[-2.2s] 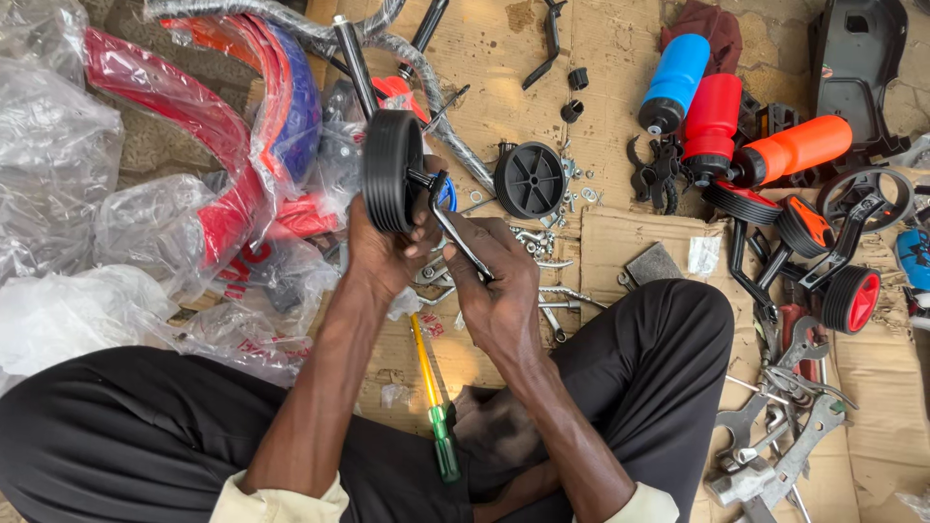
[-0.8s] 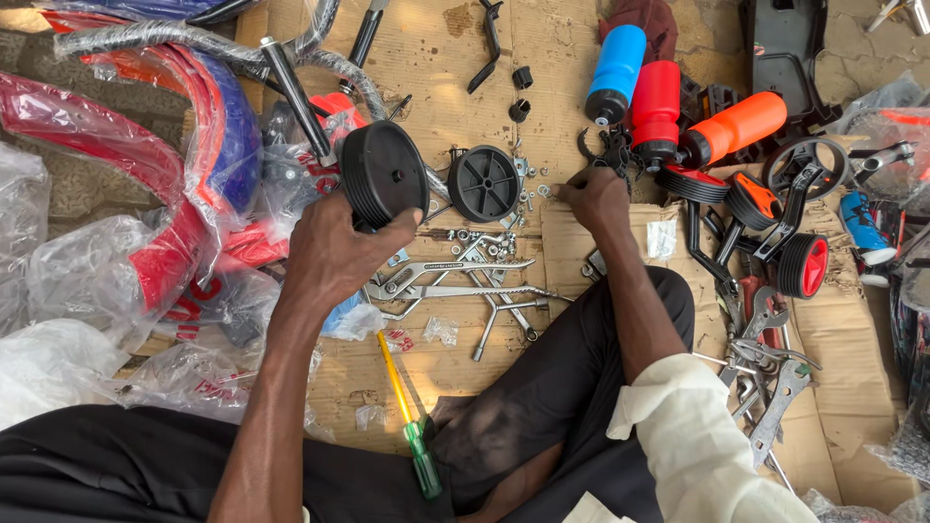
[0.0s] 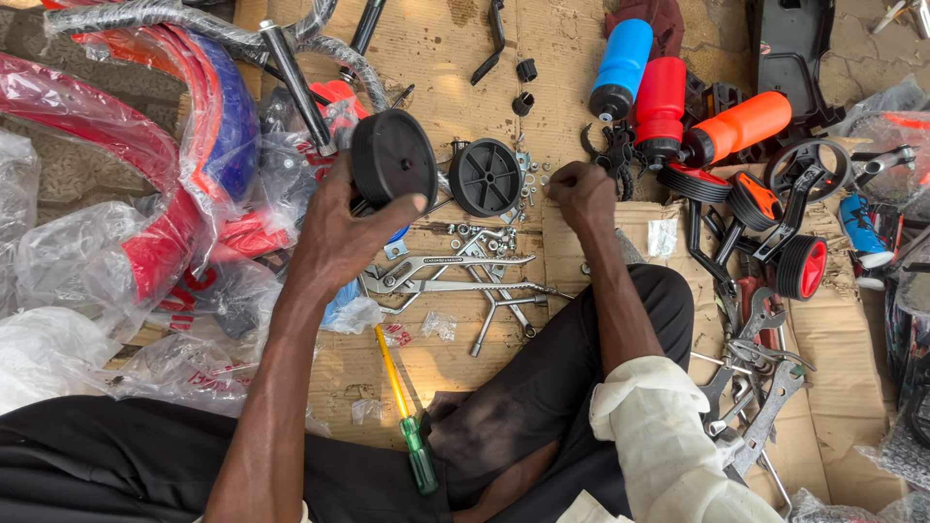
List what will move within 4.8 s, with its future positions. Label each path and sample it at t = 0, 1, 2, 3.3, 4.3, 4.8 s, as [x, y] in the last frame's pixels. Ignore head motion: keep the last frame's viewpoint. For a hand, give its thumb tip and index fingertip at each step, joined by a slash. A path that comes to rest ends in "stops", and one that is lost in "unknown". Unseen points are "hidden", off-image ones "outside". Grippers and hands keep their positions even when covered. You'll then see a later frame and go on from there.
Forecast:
black training wheel with metal bracket: [394, 161] [414, 184] [410, 216] [401, 206] [419, 225] [418, 230]
left hand: [418, 204]/[391, 158] [417, 233]/[396, 174] [389, 181]/[393, 198] [362, 167]/[386, 197] [400, 178]/[387, 214] [406, 181]/[388, 212]
right hand: [549, 184]/[555, 180] [530, 177]/[538, 177] [451, 219]/[448, 188] [477, 233]/[450, 202] [439, 229]/[442, 221] [440, 238]/[444, 233]

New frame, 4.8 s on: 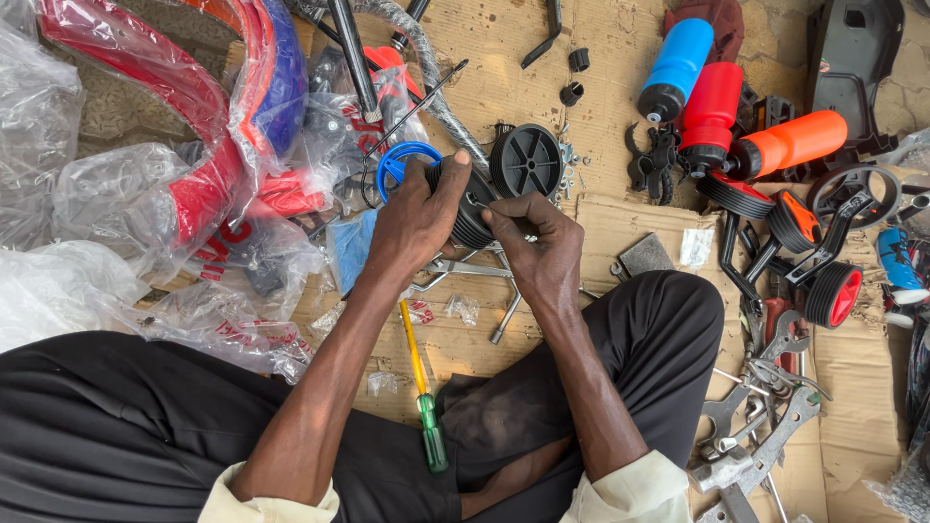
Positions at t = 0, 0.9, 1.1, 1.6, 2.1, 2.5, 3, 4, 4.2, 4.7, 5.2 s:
black training wheel with metal bracket: [466, 206] [464, 218] [458, 237] [462, 237] [475, 224] [478, 223] [484, 219] [459, 240] [461, 239] [463, 240] [467, 246]
small metal cotter pin: hidden [475, 214] [477, 217] [481, 224] [485, 230] [490, 233] hidden hidden hidden hidden [472, 245]
left hand: [466, 155]/[435, 185] [462, 185]/[442, 201] [460, 179]/[436, 214] [464, 184]/[440, 215] [470, 205]/[446, 212] [477, 211]/[449, 199] [496, 225]/[451, 204] [465, 198]/[434, 213] [463, 194]/[441, 214] [463, 203]/[440, 213] [475, 183]/[444, 228]
right hand: [488, 217]/[492, 214] [478, 234]/[483, 204] [474, 257]/[474, 223] [482, 244]/[486, 219] [496, 240]/[513, 221] [496, 240]/[517, 216] [513, 223]/[535, 205] [477, 247]/[476, 222] [472, 254]/[472, 222] [477, 247]/[476, 227] [452, 316]/[499, 187]

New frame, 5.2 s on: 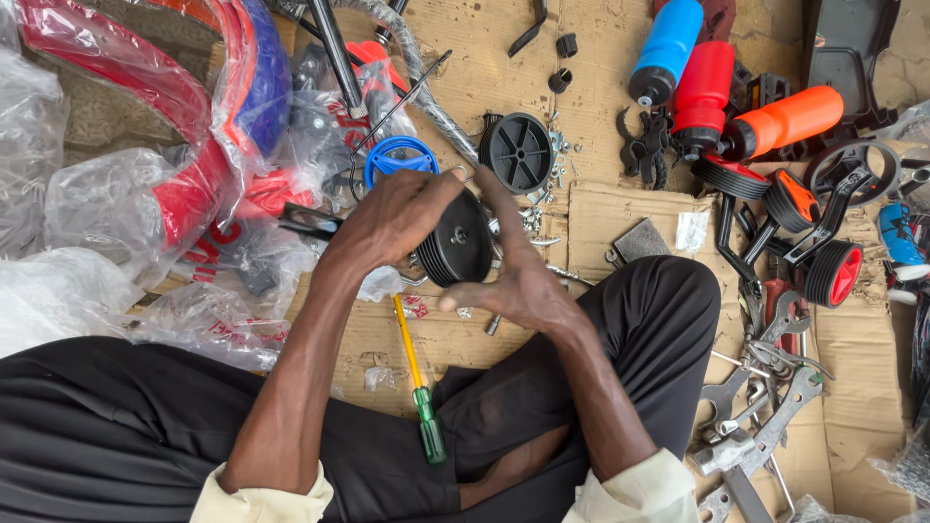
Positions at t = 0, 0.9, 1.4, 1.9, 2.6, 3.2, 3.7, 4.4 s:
black training wheel with metal bracket: [455, 237] [439, 216] [368, 178] [352, 175] [384, 170] [387, 179] [390, 169] [387, 166]
silver groove-joint pliers: hidden hidden [435, 252] [509, 238] [477, 266] [454, 260] [472, 254] [472, 266]
small metal cotter pin: [459, 235] [447, 214] [371, 175] [355, 173] [385, 175] [387, 185] [390, 172] [389, 173]
left hand: [458, 172]/[431, 220] [404, 150]/[416, 153] [282, 93]/[341, 103] [331, 127]/[313, 78] [353, 108]/[314, 79] [363, 120]/[311, 72] [364, 121]/[320, 91] [338, 111]/[286, 56]
right hand: [441, 308]/[485, 176] [404, 275]/[473, 157] [472, 279]/[469, 229] [488, 288]/[492, 264] [440, 310]/[453, 261] [433, 299]/[447, 257] [451, 309]/[459, 270] [419, 318]/[429, 286]

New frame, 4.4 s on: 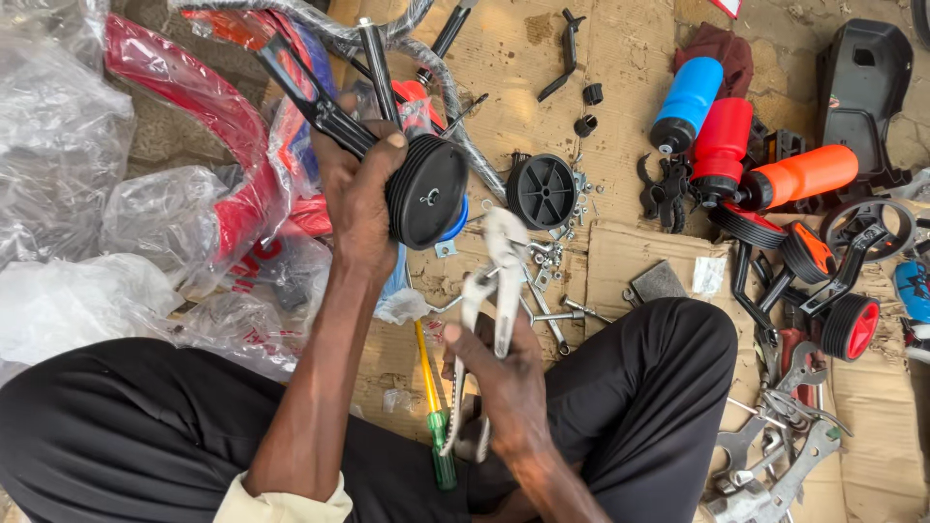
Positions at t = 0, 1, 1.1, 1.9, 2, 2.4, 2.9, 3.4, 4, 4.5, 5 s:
black training wheel with metal bracket: [429, 192] [445, 208] [443, 206] [450, 207] [451, 209] [458, 214] [468, 213] [438, 202] [449, 207] [451, 212] [460, 214]
silver groove-joint pliers: [498, 285] [451, 308] [449, 305] [453, 305] [454, 307] [459, 312] [472, 307] [459, 305] [459, 302] [461, 303] [467, 303]
small metal cotter pin: [430, 198] [448, 223] [446, 220] [453, 221] [454, 222] [462, 229] [452, 219] [443, 211] [455, 217] [458, 222] [468, 226]
left hand: [394, 144]/[352, 98] [362, 125]/[390, 128] [363, 127]/[389, 126] [374, 125]/[397, 131] [378, 125]/[401, 130] [390, 130]/[412, 129] [403, 132]/[415, 136] [357, 129]/[377, 144] [371, 132]/[389, 146] [377, 132]/[396, 140] [394, 136]/[412, 139]
right hand: [450, 328]/[458, 301] [498, 329]/[408, 313] [501, 324]/[408, 310] [498, 319]/[416, 307] [493, 319]/[421, 308] [484, 327]/[422, 303] [471, 315]/[413, 307] [482, 313]/[400, 308] [491, 304]/[404, 300] [497, 304]/[407, 303] [486, 311]/[414, 301]

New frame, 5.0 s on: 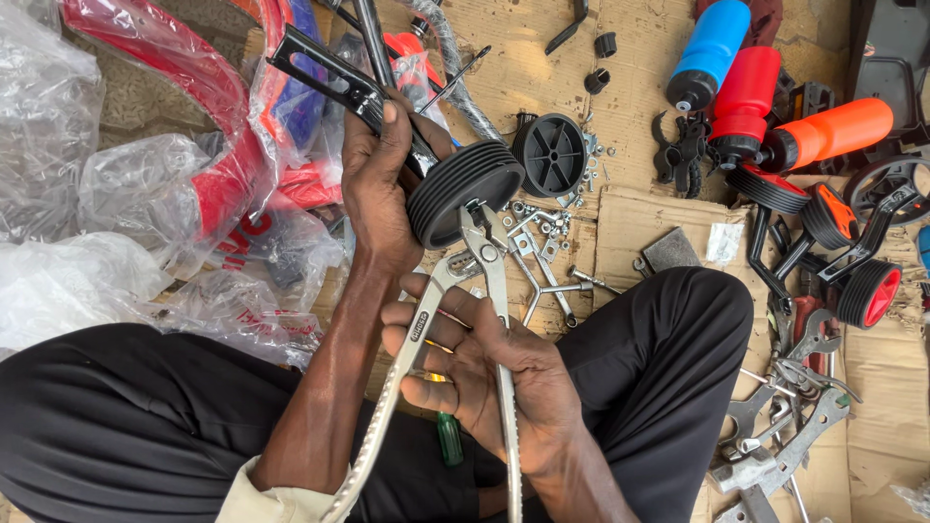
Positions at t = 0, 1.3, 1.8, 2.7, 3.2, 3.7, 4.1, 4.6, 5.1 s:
black training wheel with metal bracket: [465, 193] [449, 205] [434, 243] [441, 197] [445, 193] [444, 175] [400, 162] [433, 206] [436, 216]
silver groove-joint pliers: [472, 291] [495, 284] [494, 295] [483, 289] [486, 293] [476, 301] [452, 332] [463, 311] [469, 313]
small metal cotter pin: [474, 206] [452, 215] [432, 255] [444, 208] [450, 204] [453, 188] [404, 167] [439, 218] [437, 211]
left hand: [391, 105]/[411, 108] [411, 108]/[418, 106] [439, 162]/[428, 156] [386, 98]/[396, 109] [383, 91]/[393, 97] [347, 107]/[397, 90] [339, 98]/[381, 95] [419, 125]/[412, 136] [444, 145]/[451, 163]
right hand: [493, 300]/[414, 288] [480, 306]/[465, 320] [528, 328]/[506, 264] [469, 304]/[447, 295] [465, 304]/[440, 306] [499, 294]/[467, 290] [442, 354]/[407, 334] [462, 333]/[445, 290] [459, 326]/[444, 312]

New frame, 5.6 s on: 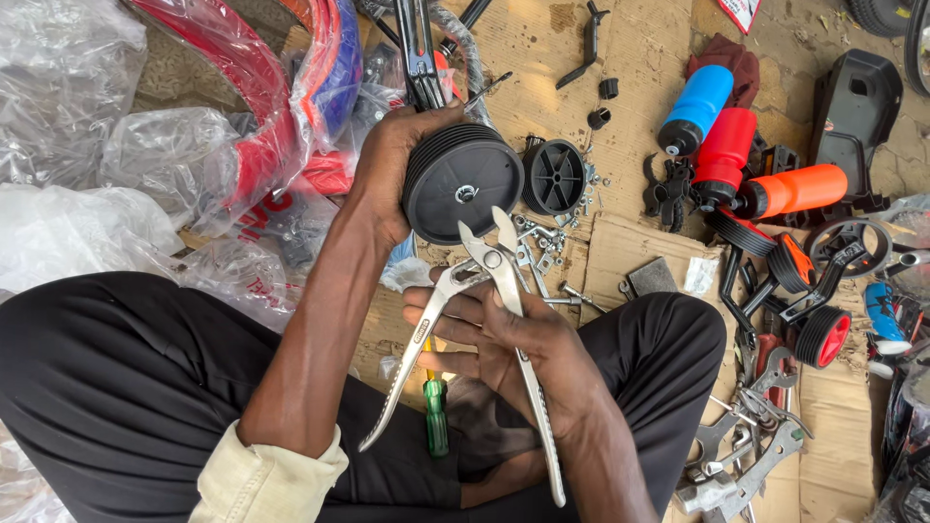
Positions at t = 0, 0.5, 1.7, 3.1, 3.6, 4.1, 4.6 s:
black training wheel with metal bracket: [462, 183] [476, 196] [432, 98] [454, 113] [461, 125] [452, 118] [472, 138]
blue three-spoke hub cap: hidden hidden [440, 185] [480, 122] [477, 132] [459, 140] [476, 161]
small metal cotter pin: [466, 193] [479, 209] [440, 102] hidden hidden hidden hidden
left hand: [456, 105]/[468, 121] [478, 118]/[482, 141] [392, 71]/[423, 53] [394, 54]/[455, 56] [410, 68]/[462, 68] [460, 136]/[464, 63] [484, 157]/[482, 90]
right hand: [491, 293]/[447, 274] [497, 275]/[454, 252] [430, 215]/[453, 140] [424, 176]/[490, 90] [457, 155]/[483, 108] [507, 143]/[553, 89] [512, 149]/[511, 115]

